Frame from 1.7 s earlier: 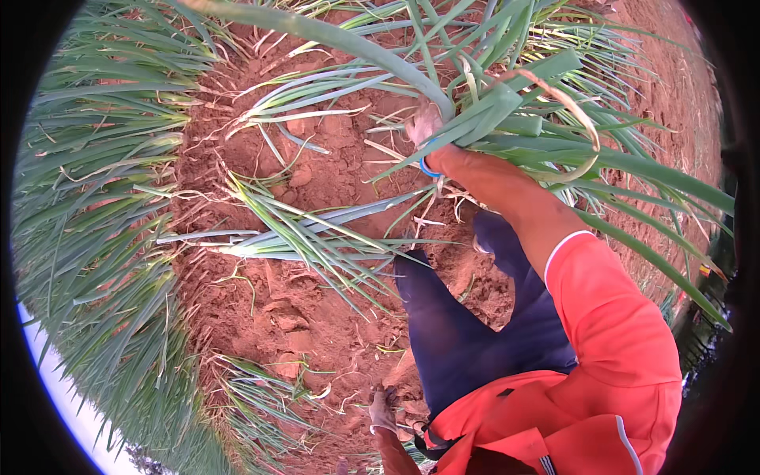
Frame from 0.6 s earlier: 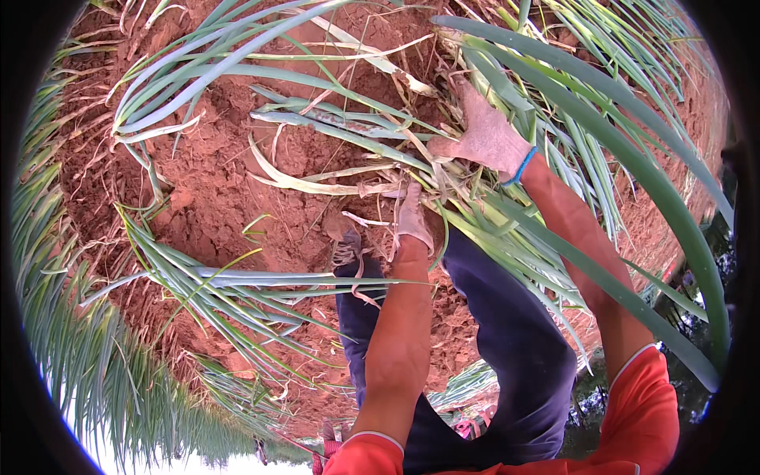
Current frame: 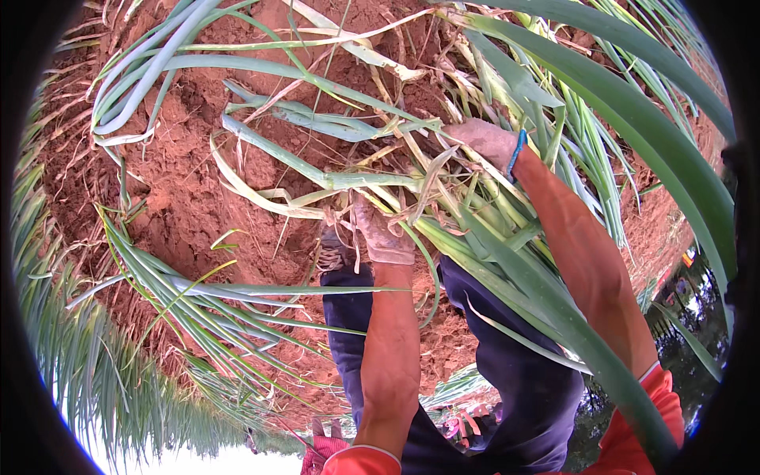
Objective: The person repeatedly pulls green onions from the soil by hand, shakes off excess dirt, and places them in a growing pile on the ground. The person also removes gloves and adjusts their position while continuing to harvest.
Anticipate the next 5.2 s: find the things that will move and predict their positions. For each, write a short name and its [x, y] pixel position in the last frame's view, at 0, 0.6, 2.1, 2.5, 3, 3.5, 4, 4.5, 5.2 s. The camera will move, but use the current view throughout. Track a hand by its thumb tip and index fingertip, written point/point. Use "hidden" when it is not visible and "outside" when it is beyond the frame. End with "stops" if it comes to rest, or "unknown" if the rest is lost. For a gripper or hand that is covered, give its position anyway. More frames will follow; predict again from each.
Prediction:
bunch of green onions: [475, 208] [462, 196] [426, 214] [445, 226] [454, 240] [444, 228] [463, 221] [422, 236] [434, 278]
left hand: [353, 196]/[366, 174] [401, 132]/[412, 125] unknown
right hand: [436, 140]/[439, 153] [442, 149]/[444, 146] [423, 162]/[431, 153] [409, 149]/[428, 154] [421, 153]/[436, 153] [459, 142]/[461, 147] [477, 139]/[476, 141] [425, 158]/[424, 155] [434, 239]/[435, 227]

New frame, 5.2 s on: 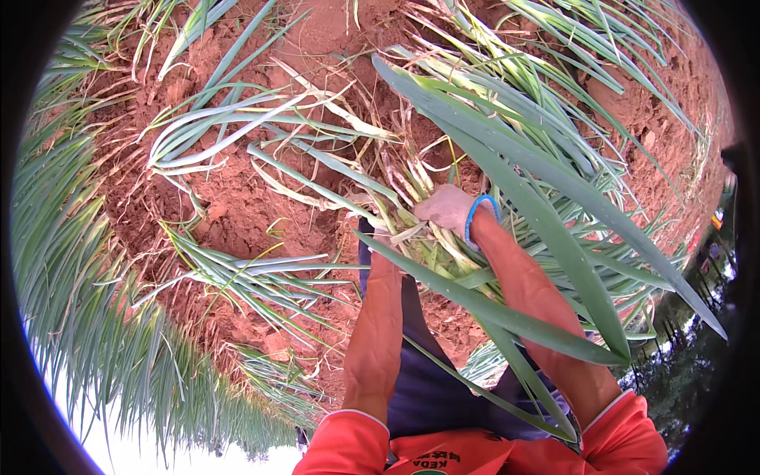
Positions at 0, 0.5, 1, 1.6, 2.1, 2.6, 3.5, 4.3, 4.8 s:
bunch of green onions: [451, 247] [521, 246] [651, 301] [656, 187] stops
bunch of green onions: hidden [708, 290] [708, 290] [708, 290] [708, 290] [708, 290] [708, 290] [708, 290] [533, 49]
right hand: [423, 205]/[425, 197] [570, 315]/[569, 302] unknown

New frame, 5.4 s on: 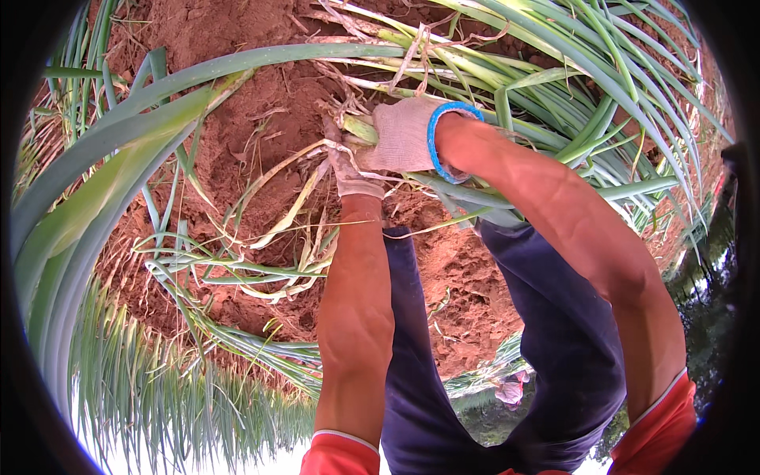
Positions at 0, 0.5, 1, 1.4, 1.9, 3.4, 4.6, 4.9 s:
bunch of green onions: [463, 148] [444, 157] [479, 162] [471, 158] [550, 274] hidden hidden hidden
bunch of green onions: [658, 77] [658, 77] [658, 77] [658, 77] [658, 77] [658, 77] [515, 13] [480, 27]
left hand: [323, 119]/[358, 107] [332, 106]/[363, 107] [346, 104]/[365, 105] [340, 98]/[355, 100] [428, 185]/[468, 195] [253, 393]/[265, 393] [360, 255]/[374, 235] [360, 41]/[400, 25]
right hand: [363, 157]/[397, 133] [359, 162]/[380, 159] [380, 155]/[385, 140] [378, 158]/[384, 143] [513, 338]/[523, 281] [669, 424]/[682, 392] [451, 39]/outside [388, 2]/[400, 5]

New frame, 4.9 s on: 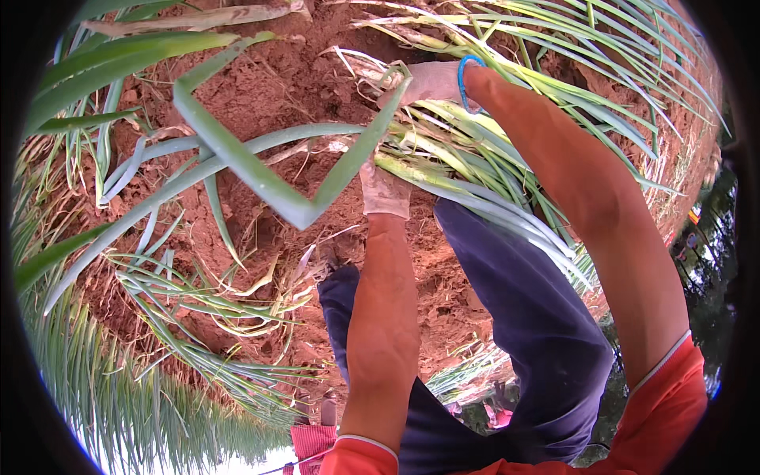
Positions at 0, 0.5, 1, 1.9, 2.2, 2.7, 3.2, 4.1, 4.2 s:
bunch of green onions: [451, 154] [434, 178] [420, 220] hidden [709, 324] [719, 325] hidden hidden hidden
left hand: [352, 140]/[386, 121] [323, 119]/[351, 111] [325, 160]/[343, 148] [686, 375]/[657, 375] [672, 356]/[658, 333] [198, 348]/[219, 341] [273, 320]/[297, 301] [385, 24]/[408, 17] [384, 22]/[404, 19]
right hand: [384, 110]/[391, 102] [360, 143]/[391, 140] [351, 179]/[361, 183] [685, 415]/[695, 380] [700, 341]/[709, 328] [131, 363]/[81, 243] [302, 22]/outside [440, 15]/[433, 21] [442, 14]/[430, 21]

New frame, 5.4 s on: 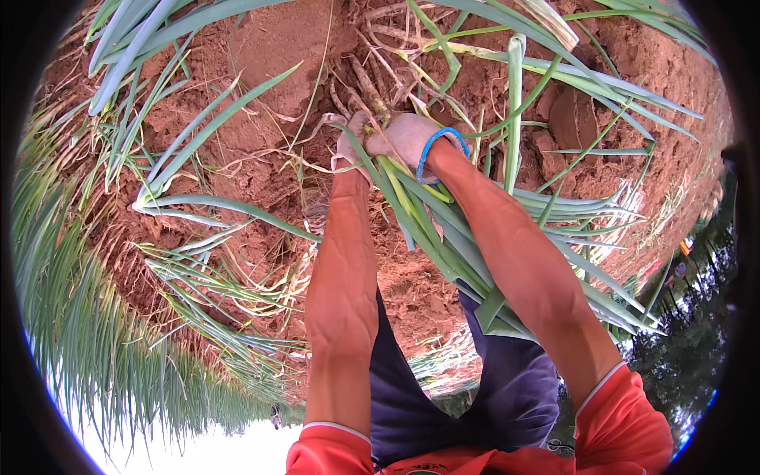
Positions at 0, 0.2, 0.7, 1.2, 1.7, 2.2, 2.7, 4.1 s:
bunch of green onions: [416, 190] [415, 178] [482, 183] [675, 374] [655, 361] hidden hidden hidden
bunch of green onions: hidden hidden hidden hidden hidden hidden outside [503, 122]
left hand: [363, 107]/[376, 108] [359, 106]/[375, 110] [398, 115]/[414, 113] [620, 301]/[613, 292] [587, 358]/[571, 343] [297, 288]/[306, 291] [382, 273]/[382, 262] [384, 36]/[398, 38]
right hand: [378, 147]/[396, 148] [375, 134]/[396, 141] [421, 146]/[437, 149] [624, 348]/[632, 320] [635, 361]/[646, 352] [211, 36]/outside outside [425, 87]/[439, 90]

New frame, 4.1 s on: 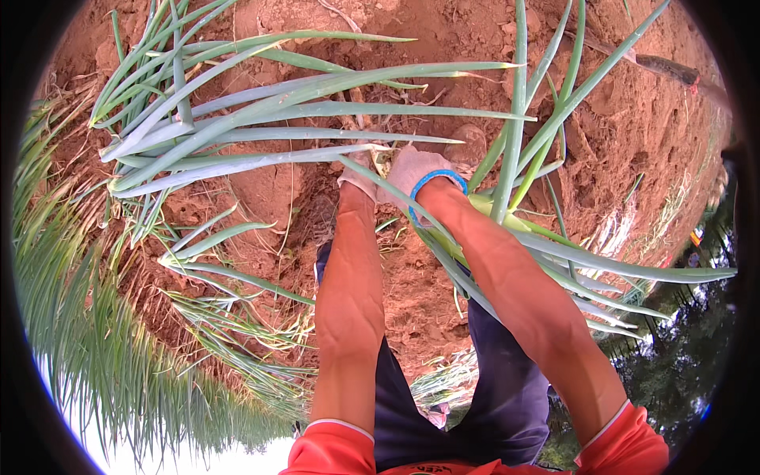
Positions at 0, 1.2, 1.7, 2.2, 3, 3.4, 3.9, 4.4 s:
left hand: [359, 126]/[373, 122] [591, 370]/[567, 305] unknown
right hand: [388, 187]/[405, 180] [576, 397]/[575, 376] [568, 394]/[560, 392] [638, 329]/[632, 329] unknown

